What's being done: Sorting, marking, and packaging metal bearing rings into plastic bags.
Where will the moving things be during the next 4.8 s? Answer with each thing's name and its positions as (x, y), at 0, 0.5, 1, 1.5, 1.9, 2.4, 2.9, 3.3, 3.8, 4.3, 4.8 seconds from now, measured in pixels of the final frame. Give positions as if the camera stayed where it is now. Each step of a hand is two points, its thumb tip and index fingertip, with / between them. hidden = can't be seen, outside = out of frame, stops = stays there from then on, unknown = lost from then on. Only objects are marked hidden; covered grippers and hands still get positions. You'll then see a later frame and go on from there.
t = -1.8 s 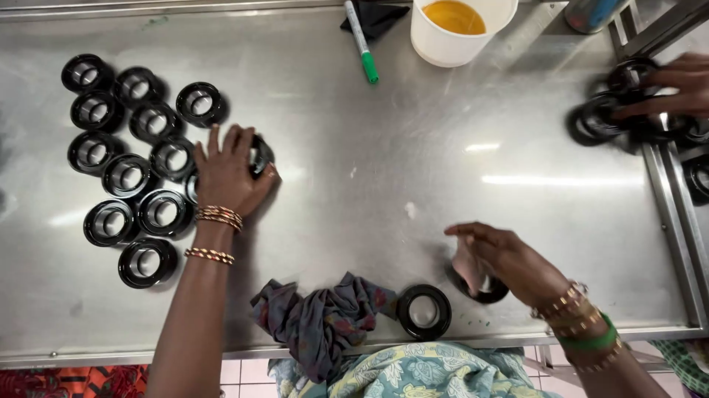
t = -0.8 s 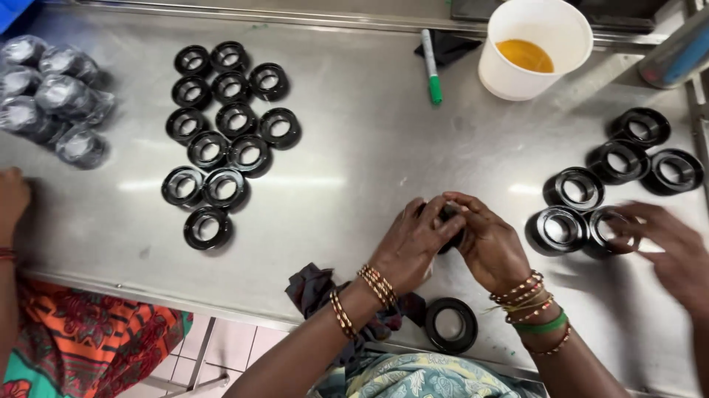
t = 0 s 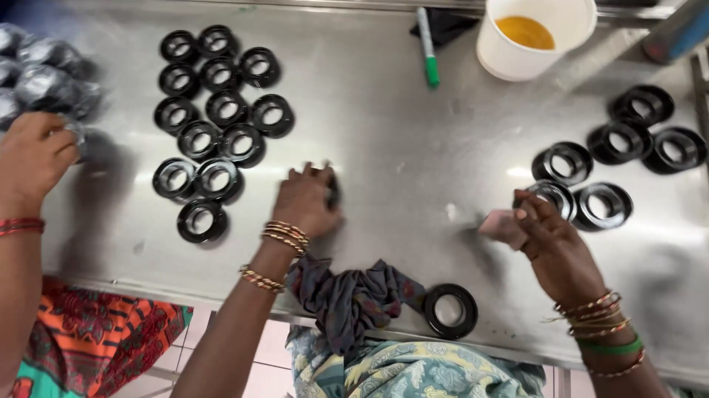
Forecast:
pink wiping cloth: (502, 228) (496, 215) (470, 227) (443, 239) (524, 193) (635, 198) outside (645, 73) (626, 99) (486, 128) (455, 123)
black bearing ring: (325, 190) (262, 183) stops
black bearing ring: (450, 311) (456, 294) (447, 209) (453, 230) (351, 145) (292, 134) (263, 137) stops
black bearing ring: (619, 142) (619, 142) (619, 142) (619, 142) (619, 142) (619, 142) (619, 142) (619, 142) (583, 104) (442, 147) (407, 156)
black bearing ring: (642, 106) (642, 106) (642, 106) (642, 106) (642, 106) (642, 106) (642, 106) (626, 98) (616, 124) (485, 152) (452, 158)
black bearing ring: (675, 149) (675, 149) (675, 149) (675, 149) (675, 149) (675, 149) (675, 149) (658, 130) (645, 164) (517, 186) (486, 191)
black bearing ring: (563, 164) (563, 164) (563, 164) (563, 164) (563, 164) (563, 164) (563, 164) (690, 101) (617, 128) (448, 190) (402, 199)
black bearing ring: hidden (607, 143) (607, 143) (607, 143) (607, 143) (607, 143) (607, 143) (593, 144) (593, 164) (474, 193) (445, 202)
black bearing ring: hidden hidden (659, 164) (659, 164) (659, 164) (659, 164) (659, 164) (659, 164) (640, 210) (526, 233) (492, 238)
black bearing ring: (602, 206) (602, 206) (602, 206) (602, 206) (602, 206) (602, 206) (602, 206) (697, 157) (605, 189) (459, 238) (424, 243)
black bearing ring: (549, 202) (549, 202) (549, 202) (549, 202) (549, 202) (549, 202) (549, 202) (615, 180) (548, 209) (420, 268) (386, 271)
black bearing ring: hidden (595, 231) (595, 231) (595, 231) (595, 231) (595, 231) (595, 231) (595, 231) (583, 240) (480, 279) (455, 285)
black bearing ring: hidden (638, 209) (638, 209) (638, 209) (638, 209) (638, 209) (638, 209) (638, 209) (637, 257) (534, 301) (502, 306)
left hand: (353, 224)/(344, 177) (467, 318)/(452, 260) (437, 248)/(462, 211) (460, 240)/(455, 195) (373, 170)/(348, 118) (310, 147)/(286, 107) (433, 139)/(411, 84) (598, 181)/(599, 124) (589, 197)/(593, 146) (489, 227)/(476, 178) (440, 203)/(425, 172)
right hand: (523, 216)/(503, 196) (515, 205)/(508, 181) (459, 194)/(441, 178) (480, 195)/(446, 200) (545, 183)/(537, 162) (659, 191)/(659, 171) outside (659, 59)/(647, 46) (626, 95)/(610, 77) (488, 122)/(477, 104) (454, 91)/(455, 75)

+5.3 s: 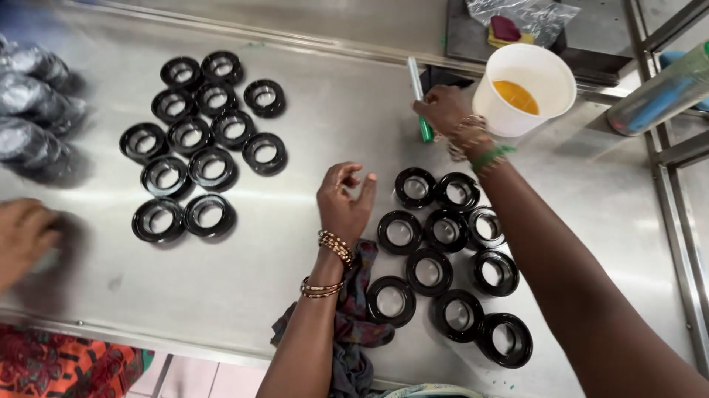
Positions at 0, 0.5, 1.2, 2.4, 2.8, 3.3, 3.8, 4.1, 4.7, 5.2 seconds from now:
pink wiping cloth: (443, 141) (423, 133) stops
green marker pen: (420, 99) (436, 176) (434, 145) (429, 254) (443, 251) (465, 235) (475, 192) (508, 175) (525, 151) (536, 188)
green marker cap: (425, 130) (404, 208) (338, 183) (339, 178) stops
left hand: (365, 172)/(355, 169) (414, 212)/(411, 178) (357, 170)/(343, 161) (357, 162)/(340, 154) (358, 160)/(342, 153) (359, 163)/(343, 154) stops
right hand: (415, 112)/(430, 114) (411, 183)/(417, 192) (413, 149)/(427, 162) (410, 251)/(414, 252) (422, 252)/(425, 250) (441, 231)/(445, 234) (462, 189)/(464, 198) (481, 170)/(480, 183) (504, 148)/(501, 164) (518, 181)/(515, 199)

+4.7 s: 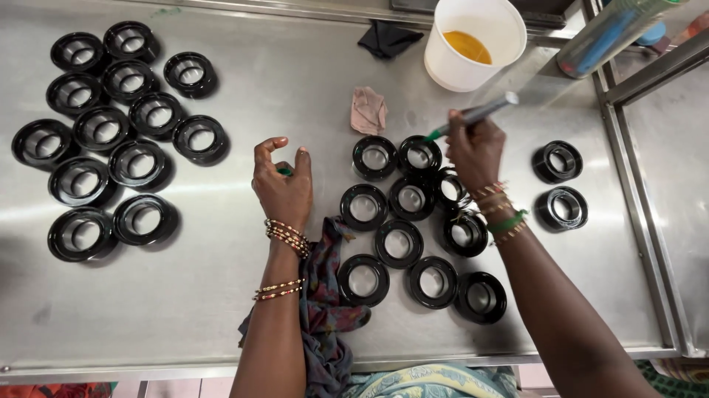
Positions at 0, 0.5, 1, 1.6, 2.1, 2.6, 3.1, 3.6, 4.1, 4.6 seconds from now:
green marker pen: (472, 116) (501, 155) (502, 210) (455, 190) (481, 252) (517, 252) (549, 273) (672, 158) (691, 122) (701, 91)
green marker cap: (285, 170) (315, 172) (335, 173) (314, 189) (317, 197) (339, 196) (368, 178) (365, 167) (355, 156) (356, 147)
right hand: (451, 115)/(450, 131) (467, 148)/(466, 166) (470, 202)/(469, 210) (415, 167)/(417, 174) (453, 232)/(452, 237) (479, 244)/(476, 246) (501, 260)/(500, 266) (595, 149)/(587, 156) (597, 121)/(591, 131) (603, 102)/(596, 119)

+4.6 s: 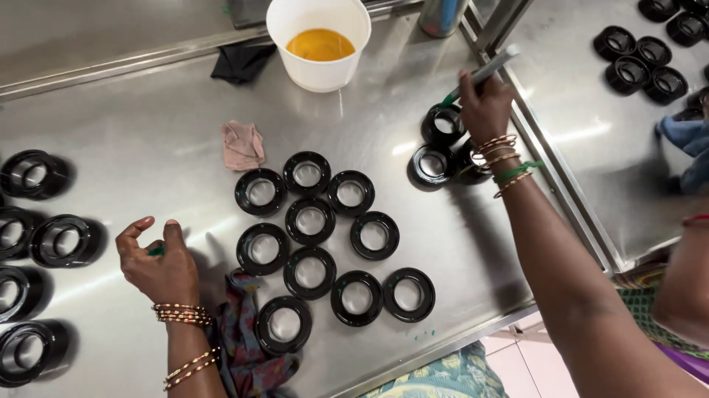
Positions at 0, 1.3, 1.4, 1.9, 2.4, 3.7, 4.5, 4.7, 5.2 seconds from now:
pink wiping cloth: (243, 145) (243, 145) (243, 145) (243, 145) (260, 118) (287, 268) (336, 229) (312, 229) (254, 315)
green marker pen: (482, 74) (248, 209) (234, 227) (311, 127) (320, 135) stops
green marker cap: (156, 251) (194, 271) (229, 240) (328, 154) (351, 133) stops
dark patterned rag: (246, 348) (246, 348) (246, 348) (246, 348) (268, 378) outside stops
black bearing ring: (263, 249) (263, 249) (263, 249) (263, 249) (263, 249) (263, 249) (263, 249) (264, 269) (252, 308)
black bearing ring: (284, 324) (284, 324) (284, 324) (284, 324) (284, 324) (271, 303) (161, 295) (79, 349) (79, 349)
left hand: (172, 228)/(155, 230) (155, 272)/(204, 201) (155, 284)/(203, 203) (199, 234)/(184, 200) (249, 383)/(247, 357) (277, 338)/(256, 283) (212, 309)/(173, 269) (271, 295)/(238, 245) (262, 321)/(237, 268)
right hand: (463, 78)/(466, 94) (223, 220)/(232, 224) (214, 240)/(227, 245) (290, 128)/(322, 135) (268, 103)/(273, 101) (298, 245)/(283, 243) (343, 204)/(327, 201) (323, 203)/(312, 191) (257, 268)/(236, 276)

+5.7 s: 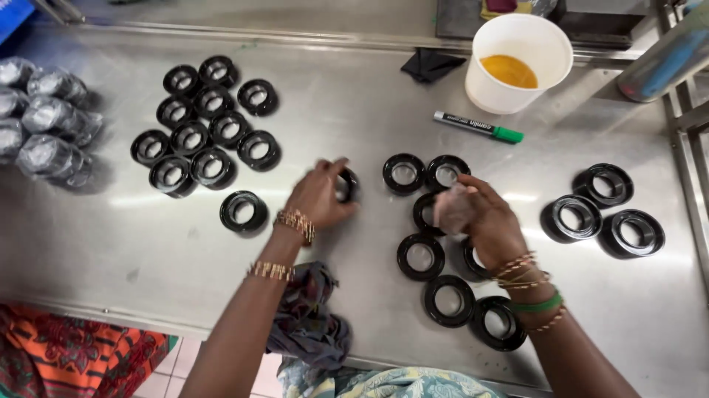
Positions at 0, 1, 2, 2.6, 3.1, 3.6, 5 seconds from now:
pink wiping cloth: (454, 208) (398, 234) hidden (504, 210) (498, 201) (423, 242) (439, 235)
black bearing ring: (403, 174) (404, 230) (288, 176) stops
black bearing ring: (446, 174) (446, 174) (446, 174) (446, 174) (431, 181) (426, 234) (316, 145)
black bearing ring: (481, 203) (481, 203) (481, 203) (481, 203) (481, 203) (481, 203) (429, 233)
black bearing ring: (341, 185) (283, 120) stops
black bearing ring: (433, 213) (433, 213) (431, 222) (372, 188) (331, 109) stops
left hand: (366, 211)/(355, 161) (405, 230)/(382, 198) (423, 243)/(441, 194) (394, 211)/(377, 165) (439, 216)/(430, 163) (417, 226)/(392, 215) (432, 224)/(406, 206)
right hand: (466, 188)/(450, 180) (419, 203)/(399, 198) (445, 198)/(431, 186) (514, 194)/(498, 179) (502, 191)/(497, 172) (437, 200)/(411, 201) (449, 201)/(422, 201)

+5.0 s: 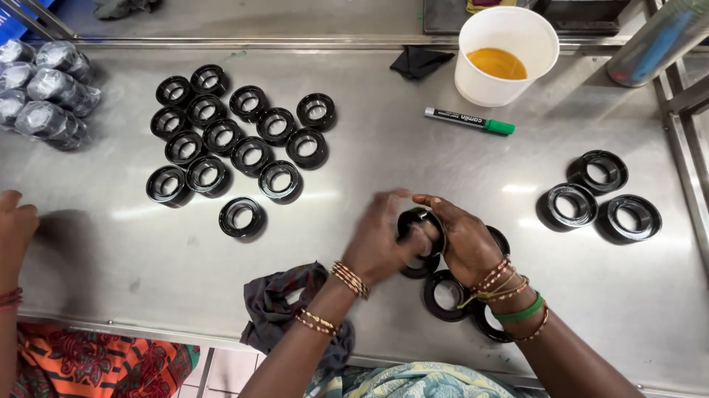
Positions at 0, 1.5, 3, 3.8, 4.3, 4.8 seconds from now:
pink wiping cloth: (424, 232) (466, 224) (541, 221) (444, 265) (608, 224) hidden
black bearing ring: (420, 232) (299, 224) stops
black bearing ring: (418, 260) (394, 225) (322, 183) stops
black bearing ring: (448, 295) (448, 295) (448, 295) (457, 252) (386, 202) (386, 202)
black bearing ring: (495, 318) (495, 318) (495, 318) (495, 318) (495, 318) (484, 249)
left hand: (421, 223)/(397, 206) (412, 244)/(406, 198) (425, 255)/(428, 191) (439, 236)/(415, 221) (459, 297)/(473, 232) (480, 259)/(517, 230)
right hand: (437, 200)/(412, 201) (487, 221)/(472, 201) (564, 203)/(552, 191) (459, 225)/(434, 224) (634, 212)/(610, 198) (512, 221)/(489, 210)

